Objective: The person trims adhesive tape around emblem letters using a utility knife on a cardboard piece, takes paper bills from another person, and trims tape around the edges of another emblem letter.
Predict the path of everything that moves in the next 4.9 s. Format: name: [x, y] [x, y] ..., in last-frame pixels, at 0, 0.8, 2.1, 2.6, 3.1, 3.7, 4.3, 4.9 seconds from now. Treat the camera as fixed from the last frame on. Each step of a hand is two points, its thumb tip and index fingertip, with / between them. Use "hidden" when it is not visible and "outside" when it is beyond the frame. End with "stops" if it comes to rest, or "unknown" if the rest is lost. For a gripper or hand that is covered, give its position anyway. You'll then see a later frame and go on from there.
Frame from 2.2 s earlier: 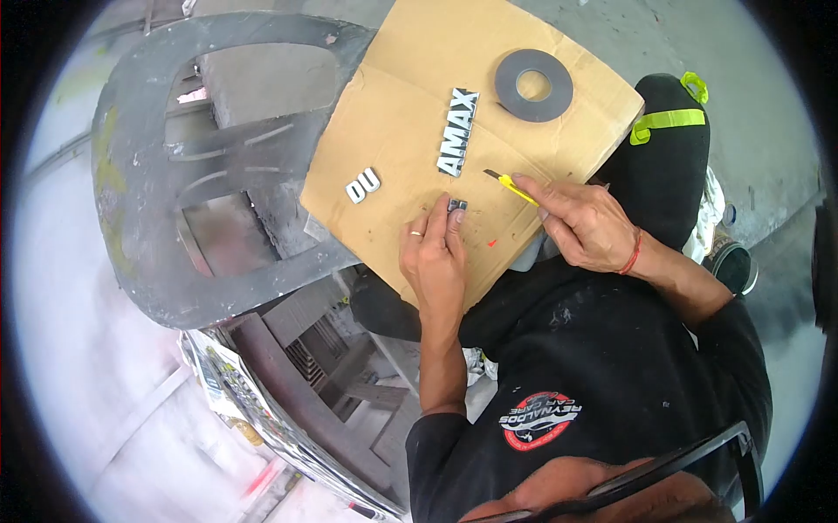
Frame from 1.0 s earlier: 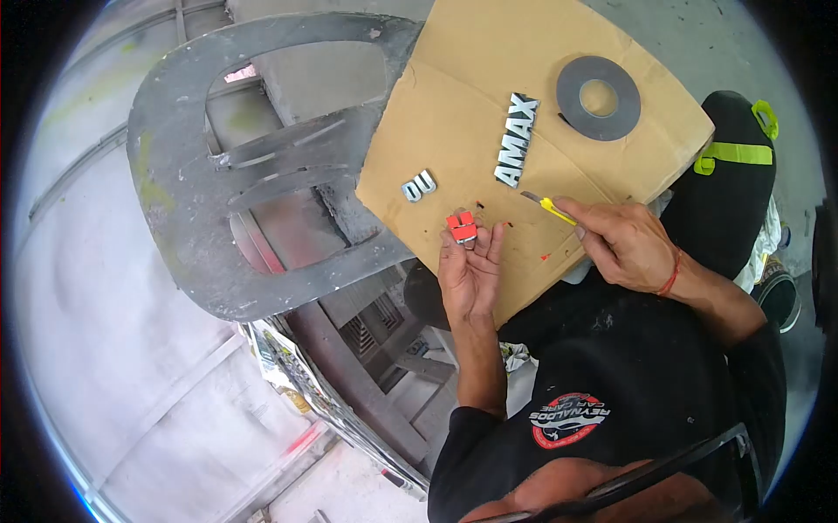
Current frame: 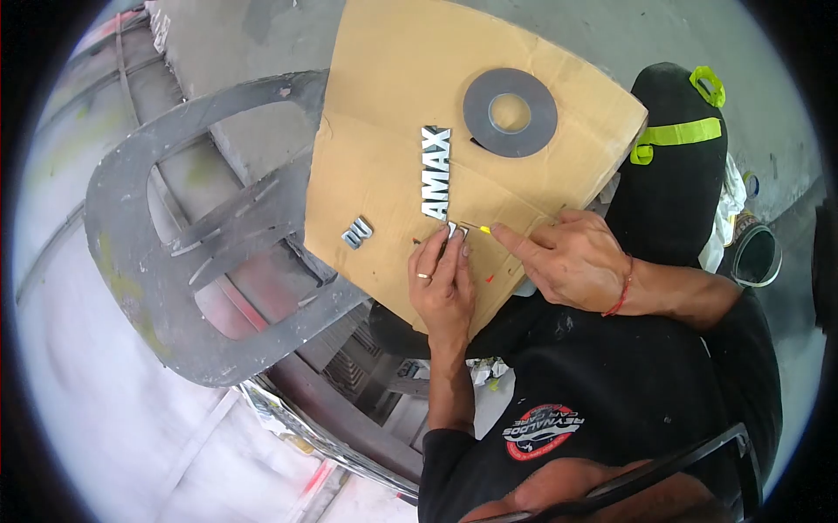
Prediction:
yellow utility knife: [491, 231] [494, 236] [510, 243] [486, 234] [489, 236] [512, 247] [498, 238] [498, 237]

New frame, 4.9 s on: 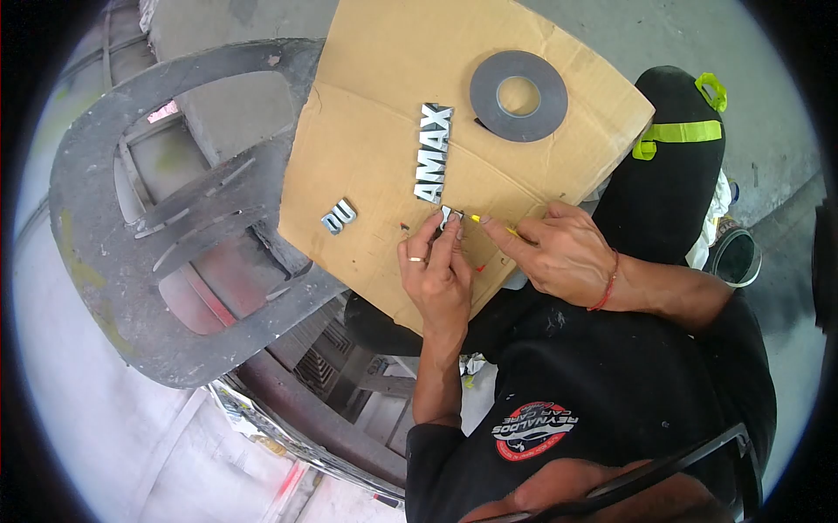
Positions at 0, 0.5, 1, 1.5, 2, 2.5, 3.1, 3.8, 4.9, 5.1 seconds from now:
yellow utility knife: [494, 225] [495, 225] [505, 224] [504, 234] [509, 241] [551, 218] [470, 224] [498, 237] [503, 241] [492, 230]
small chrome emblem letter with red tape backing: [450, 218] [449, 217] [450, 217] [451, 217] [441, 232] [445, 233] stops
left hand: [453, 234]/[453, 217] [453, 234]/[454, 216] [454, 234]/[453, 218] [454, 234]/[454, 218] [446, 244]/[439, 233] [440, 245]/[431, 230] [460, 244]/[449, 228] stops
right hand: [529, 256]/[488, 222] [530, 259]/[490, 223] [539, 258]/[499, 220] [527, 267]/[496, 230] [549, 266]/[518, 237] [587, 238]/[556, 209] [516, 262]/[482, 226] [528, 263]/[492, 237] [533, 268]/[492, 241] [535, 264]/[497, 233]

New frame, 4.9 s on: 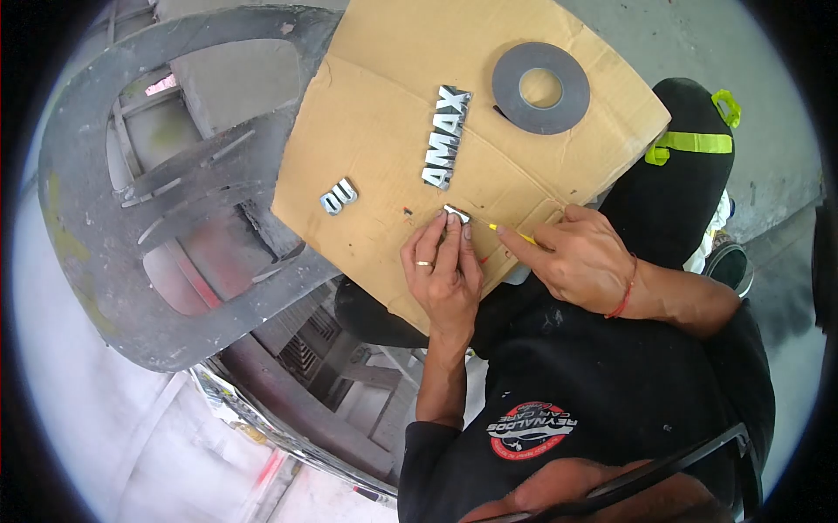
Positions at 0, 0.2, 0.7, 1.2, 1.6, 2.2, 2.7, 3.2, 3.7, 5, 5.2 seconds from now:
yellow utility knife: [511, 233] [501, 221] [485, 219] [484, 215] [485, 221] [481, 216] [507, 235] [472, 216] [476, 218] [588, 272] [715, 246]
small chrome emblem letter with red tape backing: [456, 217] [454, 217] [455, 216] [455, 216] [455, 215] [456, 216] [455, 217] [454, 215] [452, 217] [435, 250] [454, 248]
left hand: [461, 231]/[455, 216] [462, 231]/[455, 216] [461, 231]/[453, 215] [461, 231]/[454, 217] [461, 230]/[453, 215] [461, 230]/[454, 216] [460, 229]/[453, 215] [460, 230]/[452, 216] [459, 230]/[451, 215] [411, 262]/[416, 221] [422, 257]/[434, 220]
right hand: [538, 263]/[501, 232] [542, 259]/[506, 224] [519, 252]/[481, 218] [530, 255]/[496, 219] [517, 255]/[482, 218] [521, 253]/[487, 217] [534, 265]/[500, 232] [514, 256]/[479, 217] [514, 252]/[481, 217] [613, 282]/[598, 265] [730, 271]/[722, 254]

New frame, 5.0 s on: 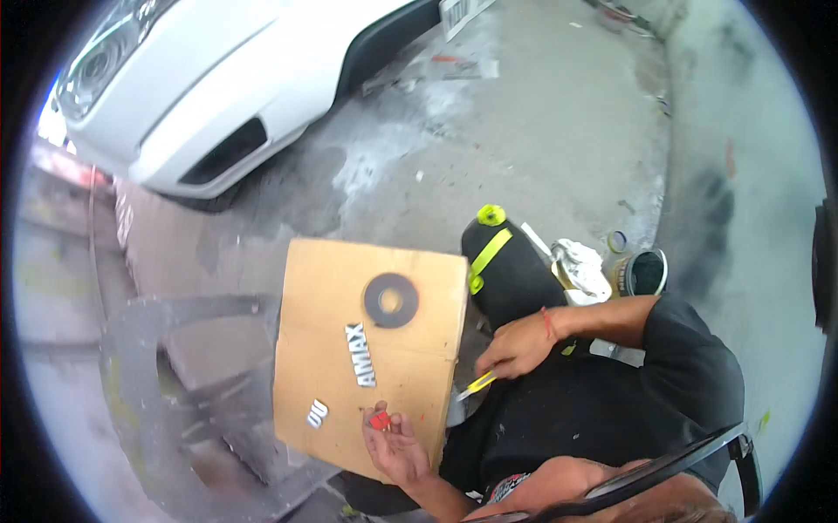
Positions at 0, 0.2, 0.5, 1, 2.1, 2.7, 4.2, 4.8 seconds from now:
yellow utility knife: [479, 383] [561, 293] [540, 320] [561, 379] [597, 395] [574, 412] [565, 413] [563, 409]
small chrome emblem letter with red tape backing: [381, 421] [390, 414] [397, 415] [505, 400] [530, 444] [559, 432] [546, 435] [549, 432]
left hand: [369, 432]/[364, 409] [372, 425]/[371, 403] [383, 420]/[386, 404] [493, 397]/[500, 389] [533, 453]/[510, 431] [555, 440]/[543, 417] [539, 443]/[539, 429] [548, 444]/[539, 431]
right hand: [497, 376]/[487, 375] [584, 292]/[575, 290] [562, 321]/[547, 320] [579, 382]/[562, 377] [586, 420]/[578, 407] [567, 435]/[558, 430] [560, 435]/[557, 432] [558, 430]/[556, 431]

